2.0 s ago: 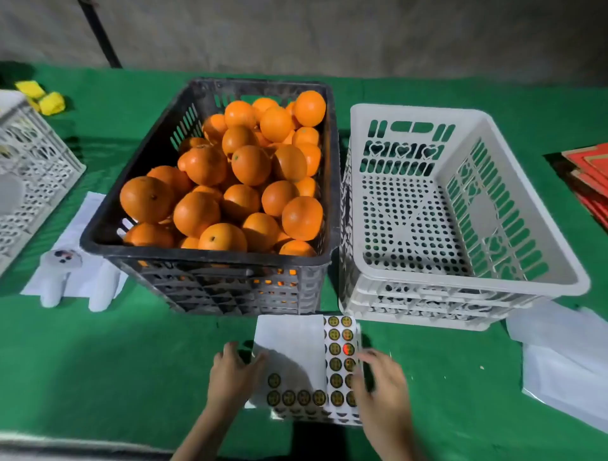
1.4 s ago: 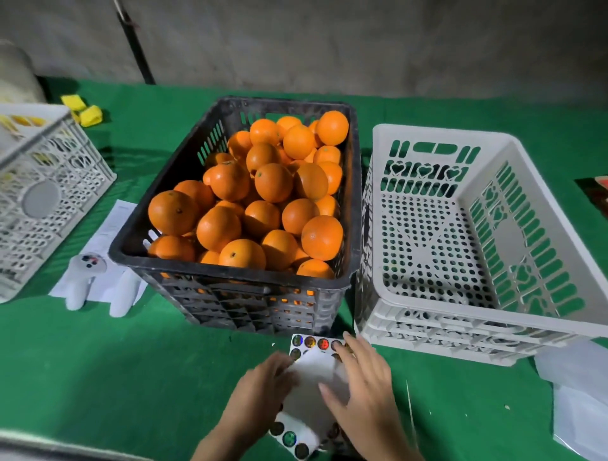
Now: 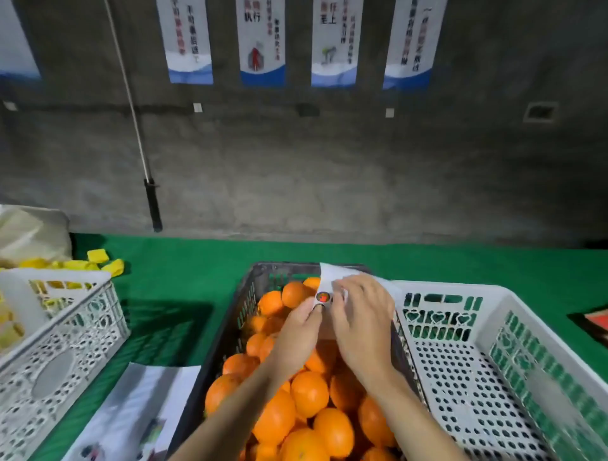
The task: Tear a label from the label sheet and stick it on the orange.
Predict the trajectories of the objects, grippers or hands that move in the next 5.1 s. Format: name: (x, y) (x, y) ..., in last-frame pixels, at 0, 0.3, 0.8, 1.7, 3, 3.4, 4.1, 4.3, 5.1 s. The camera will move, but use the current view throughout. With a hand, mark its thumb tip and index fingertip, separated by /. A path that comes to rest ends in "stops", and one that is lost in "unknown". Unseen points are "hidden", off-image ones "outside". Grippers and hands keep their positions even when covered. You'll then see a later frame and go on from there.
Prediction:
nearly empty label sheet: (342, 290) (332, 300) (314, 322) (314, 310) (272, 309) (266, 308) (292, 306) (300, 307) (308, 315)
orange: (322, 356) (322, 356) (322, 356) (322, 356) (320, 354) (324, 340) (433, 393) stops
left hand: (321, 308)/(334, 310) (320, 312)/(332, 314) (310, 303)/(323, 325) (298, 305)/(315, 317) (246, 307)/(263, 310) (243, 310)/(260, 312) (271, 302)/(281, 314) (285, 303)/(292, 318) (308, 312)/(314, 316)
right hand: (339, 295)/(334, 290) (328, 314)/(328, 303) (324, 318)/(321, 309) (317, 318)/(316, 316) (328, 328)/(320, 328) (310, 349)/(328, 320) (378, 317)/(378, 311) (324, 326)/(329, 313) (321, 326)/(323, 314)

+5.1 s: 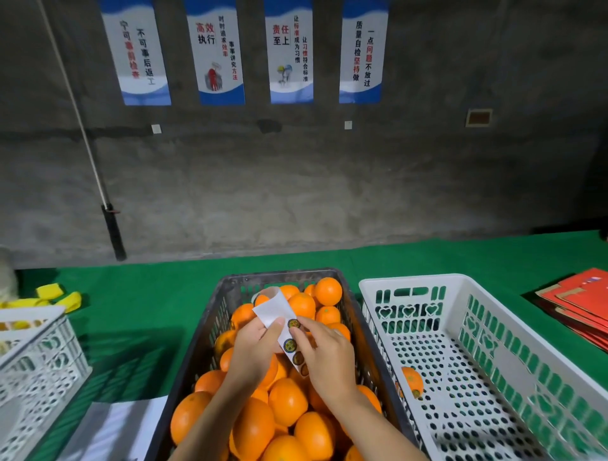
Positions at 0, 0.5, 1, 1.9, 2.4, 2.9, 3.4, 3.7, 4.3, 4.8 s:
nearly empty label sheet: (280, 321) (239, 316) (229, 331) (238, 334) (255, 330) (259, 314) (269, 312) (273, 311) (276, 310) (271, 315)
orange: (268, 369) (268, 369) (268, 369) (264, 366) (375, 317) (441, 330) stops
left hand: (280, 318)/(286, 321) (216, 321)/(221, 328) (198, 340)/(202, 342) (219, 340)/(223, 341) (225, 366)/(255, 363) (252, 312)/(249, 316) (279, 314)/(276, 316) (287, 323)/(283, 318) (284, 321)/(277, 319) (278, 317)/(276, 320)
right hand: (293, 330)/(295, 317) (286, 338)/(284, 340) (263, 373)/(258, 374) (249, 381)/(266, 346) (388, 320)/(341, 311) (286, 334)/(289, 323) (288, 333)/(290, 316) (295, 333)/(294, 323) (295, 338)/(291, 331) (294, 333)/(295, 333)

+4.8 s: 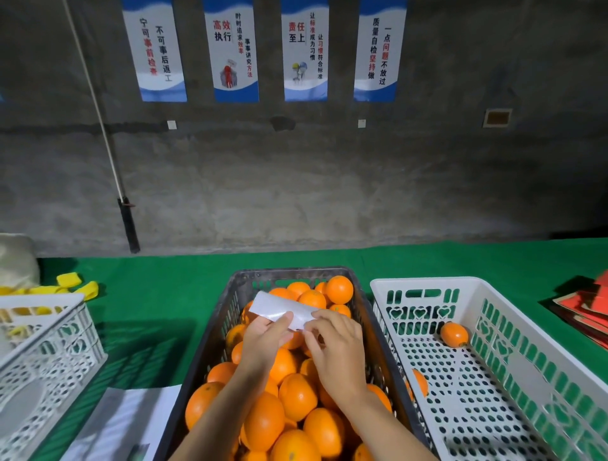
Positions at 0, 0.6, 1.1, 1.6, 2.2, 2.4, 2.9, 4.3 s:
nearly empty label sheet: (283, 311) (238, 311) (249, 315) (250, 321) (260, 311) (274, 319) (272, 312) (267, 314)
orange: (290, 329) (290, 329) (288, 332) (289, 332) (347, 294) (394, 311) (443, 410) (443, 410)
left hand: (290, 314)/(287, 316) (217, 326)/(216, 331) (227, 329)/(241, 332) (227, 331)/(237, 336) (237, 313)/(248, 322) (256, 313)/(263, 332) (256, 312)/(267, 327) (268, 315)/(272, 320)
right hand: (305, 330)/(306, 330) (296, 333)/(293, 336) (294, 324)/(306, 309) (300, 319)/(299, 311) (353, 290)/(338, 308) (397, 314)/(369, 309) (283, 333)/(281, 322) (299, 319)/(294, 323)

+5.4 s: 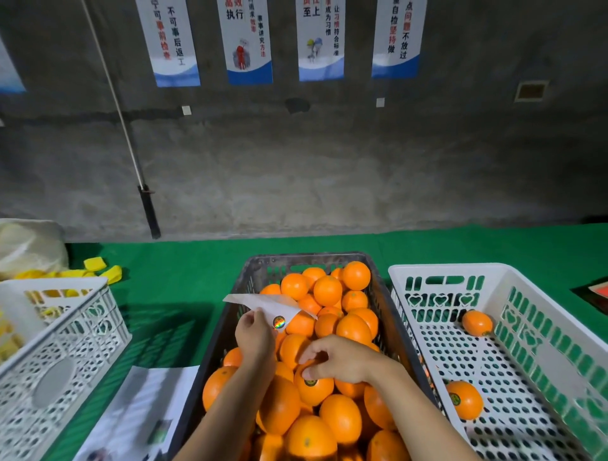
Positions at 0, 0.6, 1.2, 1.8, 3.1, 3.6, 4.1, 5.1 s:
nearly empty label sheet: (270, 308) (251, 301) (269, 303) (286, 296) (260, 298) (261, 301) (262, 303) (267, 301)
orange: (313, 384) (306, 350) (416, 303) (484, 381) stops
orange: (278, 405) (278, 405) (278, 405) (278, 405) (278, 405) (278, 405) (278, 406) (395, 299)
left hand: (256, 310)/(267, 317) (240, 304)/(251, 310) (259, 304)/(268, 317) (284, 301)/(294, 301) (268, 293)/(277, 308) (271, 296)/(273, 305) (272, 298)/(274, 306) (274, 298)/(277, 320)
right hand: (302, 372)/(297, 361) (300, 362)/(298, 338) (428, 310)/(378, 285) (301, 320)/(307, 302) (286, 352)/(283, 353) (282, 391)/(281, 388) (271, 381)/(272, 373) (416, 298)/(372, 296)

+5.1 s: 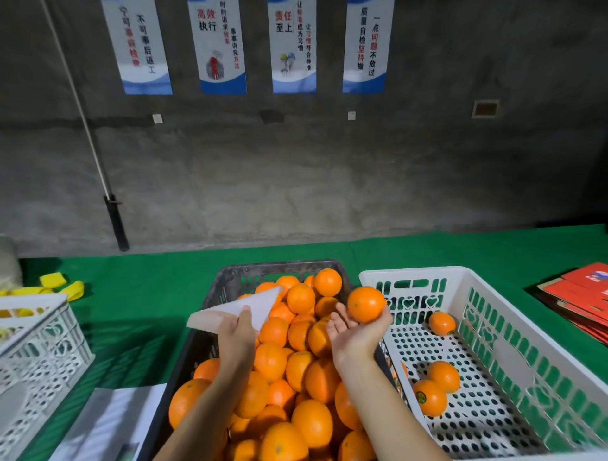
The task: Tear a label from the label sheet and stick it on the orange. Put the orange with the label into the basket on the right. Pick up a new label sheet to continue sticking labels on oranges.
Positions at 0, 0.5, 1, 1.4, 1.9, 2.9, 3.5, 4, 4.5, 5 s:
nearly empty label sheet: (237, 311) (276, 316) (277, 320) (265, 334) (475, 402) outside outside stops
orange: (366, 304) (415, 353) stops
left hand: (246, 307)/(249, 329) (279, 323)/(267, 338) (238, 325)/(229, 342) (214, 331)/(229, 334) (420, 405)/(431, 379) outside outside outside outside outside
right hand: (381, 301)/(341, 301) (336, 298)/(322, 314) (295, 302)/(295, 291) (293, 317)/(286, 297) (532, 381)/(523, 385) outside outside outside outside outside

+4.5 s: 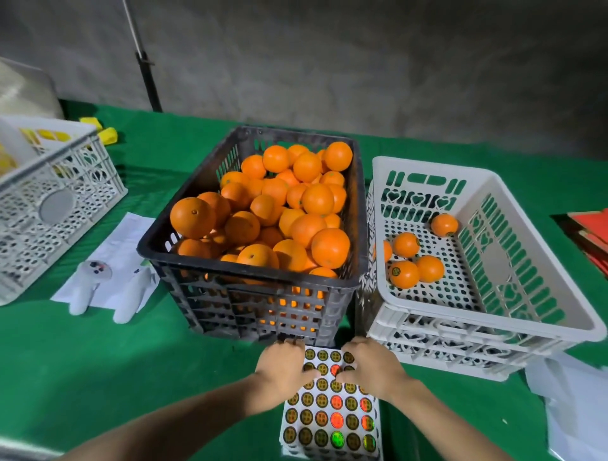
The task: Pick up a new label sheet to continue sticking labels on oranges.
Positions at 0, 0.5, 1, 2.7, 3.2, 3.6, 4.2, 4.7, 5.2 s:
full label sheet: (331, 399) (327, 400) (325, 287) hidden hidden hidden (229, 128) (242, 135) (243, 134)
orange: (265, 210) (265, 210) (265, 210) (265, 210) (265, 210) (265, 210) (265, 210) (261, 206) (266, 193)
left hand: (319, 368)/(295, 348) (308, 364)/(299, 358) (299, 248)/(277, 251) unknown
right hand: (338, 374)/(342, 352) (345, 360)/(348, 363) (356, 248)/(349, 256) unknown

